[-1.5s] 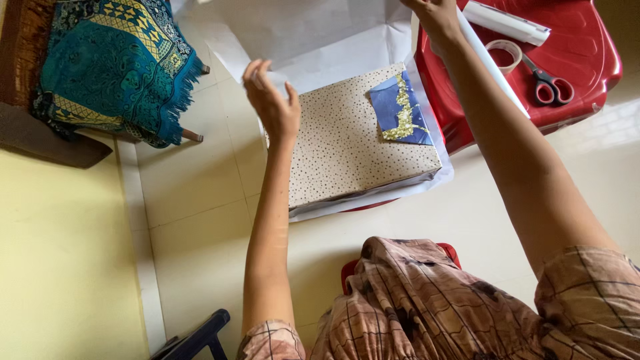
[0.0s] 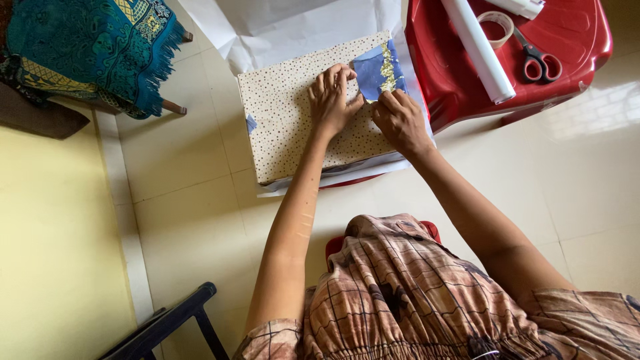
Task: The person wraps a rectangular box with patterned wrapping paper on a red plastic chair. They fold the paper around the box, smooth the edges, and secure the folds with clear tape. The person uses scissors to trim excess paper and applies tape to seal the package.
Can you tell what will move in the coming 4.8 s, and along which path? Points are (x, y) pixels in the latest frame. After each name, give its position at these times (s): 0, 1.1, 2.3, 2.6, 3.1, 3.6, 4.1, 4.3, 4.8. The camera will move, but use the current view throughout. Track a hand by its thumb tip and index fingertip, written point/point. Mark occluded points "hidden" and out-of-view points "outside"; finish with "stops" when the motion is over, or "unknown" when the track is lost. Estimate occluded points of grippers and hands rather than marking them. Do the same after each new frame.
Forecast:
blue and gold wrapping paper sheet: (380, 72) (376, 70) (379, 59) (387, 62) (452, 77) (436, 85) (419, 91) (415, 93) (419, 99)
left hand: (361, 98)/(349, 77) (348, 81)/(345, 78) (342, 64)/(365, 65) (371, 70)/(371, 72) (403, 78)/(399, 79) (386, 85)/(384, 84) (407, 152)/(381, 139) (393, 156)/(394, 144) (385, 157)/(381, 143)
right hand: (375, 109)/(378, 108) (368, 100)/(368, 91) (386, 84)/(387, 83) (393, 80)/(396, 74) (493, 61)/(503, 56) (477, 82)/(514, 73) (469, 109)/(472, 105) (449, 126)/(458, 101) (483, 141)/(494, 114)

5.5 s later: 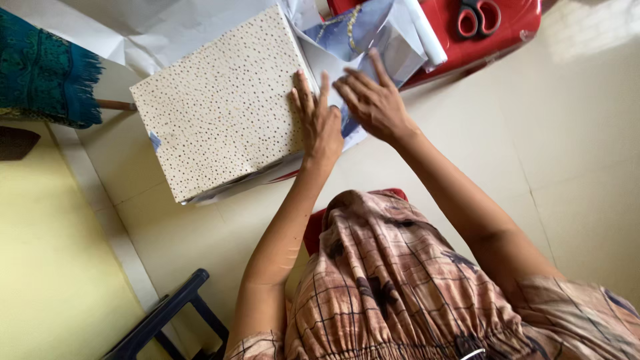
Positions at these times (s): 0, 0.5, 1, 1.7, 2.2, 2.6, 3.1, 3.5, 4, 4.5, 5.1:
left hand: (332, 114)/(333, 117) (329, 121)/(335, 128) (329, 124)/(329, 111) (338, 124)/(329, 113) (337, 120)/(324, 113) (338, 121)/(327, 116) (341, 122)/(327, 116) (339, 122)/(325, 115) (333, 122)/(320, 116) (334, 115)/(311, 101) (334, 117)/(303, 81)
right hand: (341, 104)/(332, 82) (373, 133)/(361, 126) (374, 122)/(343, 121) (378, 120)/(363, 102) (353, 106)/(352, 101) (357, 120)/(406, 101) (412, 93)/(421, 56) (418, 73)/(416, 47) (405, 54)/(429, 50) (339, 122)/(348, 123) (338, 116)/(347, 121)

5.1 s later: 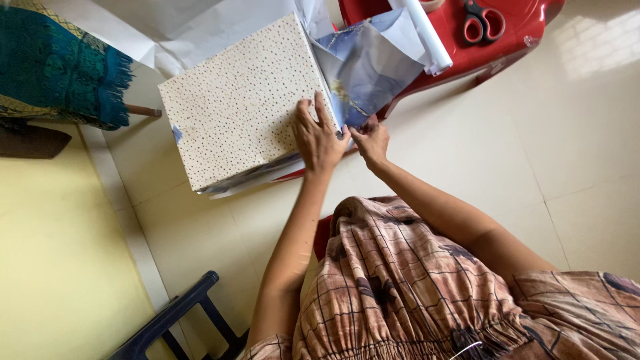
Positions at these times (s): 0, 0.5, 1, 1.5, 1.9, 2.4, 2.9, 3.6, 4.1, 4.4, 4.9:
blue and gold wrapping paper sheet: (365, 70) (369, 67) (369, 68) (364, 65) (364, 69) (366, 67) (361, 67) (362, 76) (361, 74) (360, 78) (358, 93)
left hand: (344, 126)/(314, 93) (354, 148)/(349, 133) (359, 143)/(354, 129) (357, 133)/(349, 122) (353, 130)/(346, 120) (358, 118)/(351, 114) (352, 114)/(352, 117) (359, 119)/(349, 113) (366, 104)/(361, 83) (372, 130)/(350, 91) (328, 127)/(298, 66)
right hand: (348, 127)/(357, 131) (387, 102)/(450, 76) (418, 99)/(422, 77) (409, 75)/(416, 74) (408, 99)/(416, 76) (409, 88)/(410, 78) (413, 83)/(411, 76) (392, 53)/(389, 32) (347, 39)/(345, 28) (354, 76)/(353, 68) (347, 66)/(332, 44)

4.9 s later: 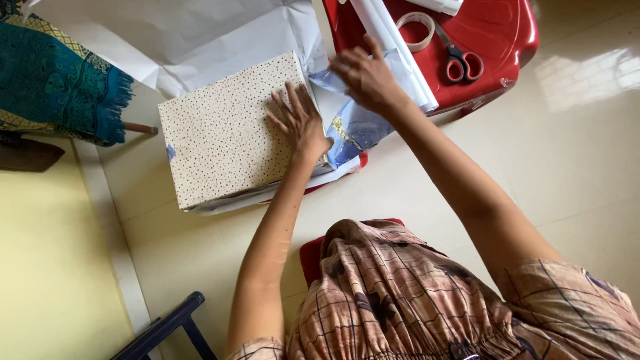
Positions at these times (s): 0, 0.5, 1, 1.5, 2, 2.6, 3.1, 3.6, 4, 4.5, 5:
blue and gold wrapping paper sheet: (355, 110) (360, 98) (368, 93) (362, 88) (370, 92) (370, 89) (374, 92) (371, 94) (373, 93) (371, 94) (369, 98)
long white paper roll: (388, 38) (388, 38) (388, 38) (388, 38) (388, 38) (388, 38) (388, 38) outside outside outside outside
left hand: (326, 142)/(299, 84) (327, 123)/(299, 67) (349, 119)/(342, 87) (335, 93)/(336, 76) (346, 97)/(335, 70) (365, 104)/(343, 80) (410, 38)/(395, 37) (394, 65)/(395, 54) (390, 60)/(395, 54) (400, 50)/(400, 36) (401, 53)/(398, 31)
right hand: (344, 86)/(331, 65) (354, 152)/(365, 150) (350, 134)/(360, 123) (350, 131)/(359, 114) (368, 115)/(390, 97) (388, 98)/(392, 77) (406, 96)/(410, 58) (411, 64)/(412, 63) (417, 66)/(415, 68) (419, 65)/(427, 53) (516, 30)/(532, 13)

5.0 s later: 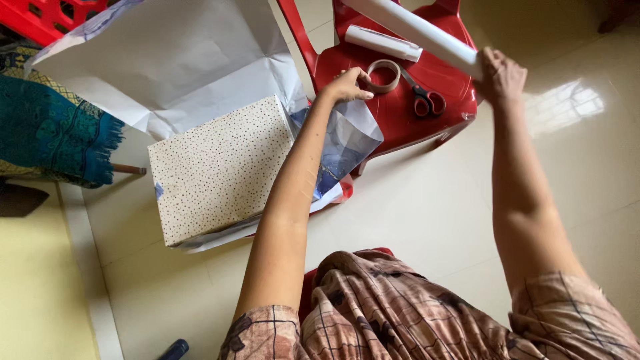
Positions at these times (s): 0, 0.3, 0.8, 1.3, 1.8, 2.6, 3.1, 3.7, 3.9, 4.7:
blue and gold wrapping paper sheet: (345, 138) (344, 139) (345, 140) (341, 145) (336, 138) (326, 138) (339, 140) (339, 138) (339, 137) (329, 133)
long white paper roll: (420, 32) (438, 48) (407, 133) stops
left hand: (370, 98)/(367, 78) (369, 101)/(359, 77) (371, 57)/(356, 29) (344, 200)/(330, 177) (342, 193)/(322, 176) (318, 197)/(288, 182) (319, 195)/(294, 188) (315, 195)/(293, 190) (331, 211)/(327, 203) (316, 161)/(290, 129)
right hand: (472, 75)/(484, 61) (469, 67)/(472, 36) (364, 123)/(363, 126) (379, 161)/(368, 147) (332, 178)/(329, 172) (328, 189)/(333, 180) (328, 190)/(339, 190) (332, 180)/(335, 182) (330, 171)/(333, 177) (324, 173)/(328, 157)

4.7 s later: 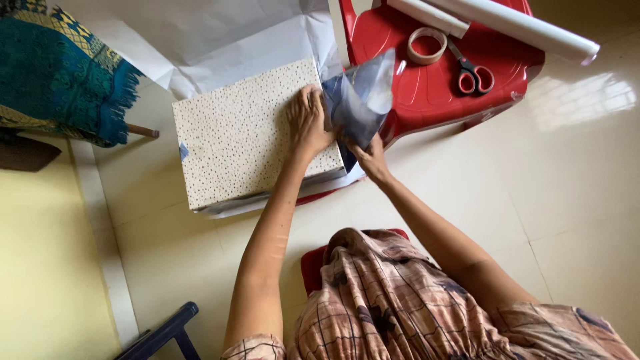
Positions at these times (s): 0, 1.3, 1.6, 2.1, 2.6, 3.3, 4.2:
blue and gold wrapping paper sheet: (358, 100) (323, 97) (323, 104) (324, 106) (324, 104) (323, 107) (312, 116)
left hand: (342, 128)/(319, 90) (328, 125)/(308, 128) (323, 123)/(313, 126) (331, 121)/(319, 125) (330, 123)/(320, 126) (330, 138)/(321, 145) (310, 126)/(312, 136)
right hand: (348, 142)/(353, 127) (319, 158)/(323, 110) (346, 167)/(339, 153) (339, 179)/(348, 171) (328, 178)/(336, 154) (322, 173)/(324, 138) (312, 82)/(310, 60)

